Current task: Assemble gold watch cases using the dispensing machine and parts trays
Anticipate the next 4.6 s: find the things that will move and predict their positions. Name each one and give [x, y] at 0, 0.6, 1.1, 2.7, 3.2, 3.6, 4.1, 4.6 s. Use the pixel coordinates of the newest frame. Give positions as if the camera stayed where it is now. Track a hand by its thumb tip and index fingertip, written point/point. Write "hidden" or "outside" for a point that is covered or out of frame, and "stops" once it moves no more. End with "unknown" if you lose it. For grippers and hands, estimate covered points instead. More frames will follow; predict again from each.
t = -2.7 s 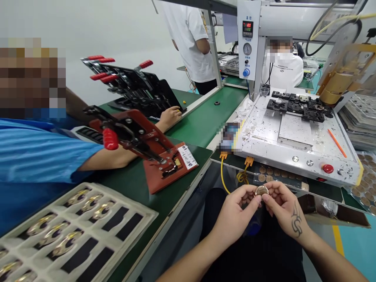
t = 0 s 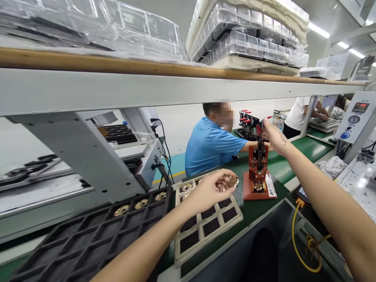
gold watch case: [233, 182] [249, 198] [265, 210] [91, 225] [93, 222] [93, 222] hidden hidden
gold watch case: [222, 192] [222, 192] [222, 192] [222, 192] [222, 192] [217, 188] [330, 222] outside
red-handled toggle press lever: [266, 120] [264, 159] stops
left hand: [233, 188]/[234, 179] [247, 206]/[252, 195] [268, 223]/[266, 199] [109, 215]/[104, 211] [216, 192]/[213, 194] [224, 190]/[220, 190] [318, 219]/[323, 226] outside
right hand: [265, 121]/[257, 127] [269, 179]/[263, 170] [270, 207]/[264, 208] unknown

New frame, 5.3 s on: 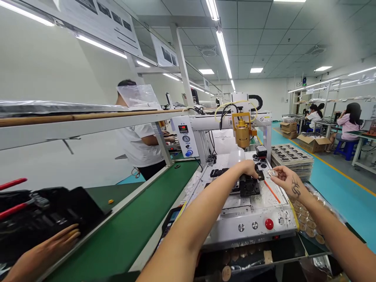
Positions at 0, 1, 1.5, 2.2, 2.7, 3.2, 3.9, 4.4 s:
gold watch case: [273, 173] [253, 174] [254, 174] [251, 168] stops
gold watch case: [257, 173] [210, 191] [209, 204] outside outside outside outside outside
left hand: [259, 174]/[256, 172] [211, 200]/[215, 192] [207, 215]/[213, 201] outside outside outside outside outside
right hand: [271, 177]/[273, 172] [255, 177]/[255, 174] [252, 174]/[255, 173] [238, 275]/[233, 276] outside [247, 280]/[251, 276] outside outside

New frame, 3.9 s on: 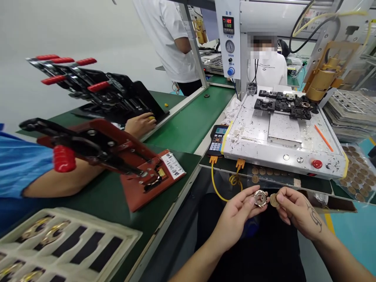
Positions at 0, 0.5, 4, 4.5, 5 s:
gold watch case: [260, 198] [260, 201] hidden hidden [203, 193]
round brown disc: [274, 200] [262, 203] hidden hidden hidden
right hand: [276, 194]/[279, 204] [265, 198]/[270, 207] unknown

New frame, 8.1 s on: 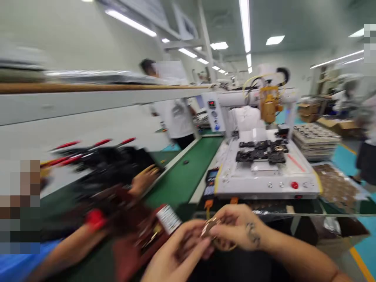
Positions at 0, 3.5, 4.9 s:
gold watch case: hidden outside [325, 161]
left hand: [215, 237]/[212, 226] outside [280, 151]/[272, 148]

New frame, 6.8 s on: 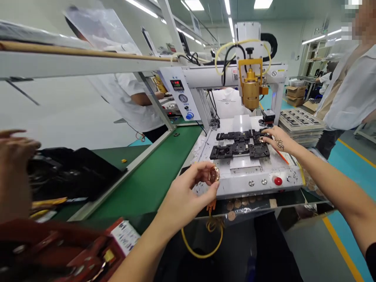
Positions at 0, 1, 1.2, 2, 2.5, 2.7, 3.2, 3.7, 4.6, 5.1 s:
gold watch case: [214, 174] [228, 233] [228, 233] [227, 243] [226, 250] [225, 254] [227, 254] [229, 251] [207, 267] [165, 257]
gold watch case: [262, 139] [251, 137] [251, 137] [251, 137] [251, 137] [251, 137] [251, 137] [251, 137] [251, 137] hidden
round brown disc: hidden hidden [238, 223] [248, 229] [246, 245] [237, 247] [229, 256] [229, 249] [208, 266] [165, 257]
left hand: [213, 185]/[212, 172] [229, 241]/[230, 231] [228, 243]/[229, 233] [233, 253]/[229, 229] [221, 255]/[229, 234] [219, 258]/[228, 235] [221, 262]/[230, 235] [229, 262]/[232, 237] [209, 271]/[211, 269] outside
right hand: [265, 140]/[266, 140] [236, 219]/[232, 218] [238, 231]/[232, 233] [247, 227]/[253, 226] [243, 236]/[253, 248] [236, 240]/[245, 250] [231, 247]/[239, 256] [234, 251]/[239, 252] [218, 275]/[199, 264] [167, 264]/[154, 252]

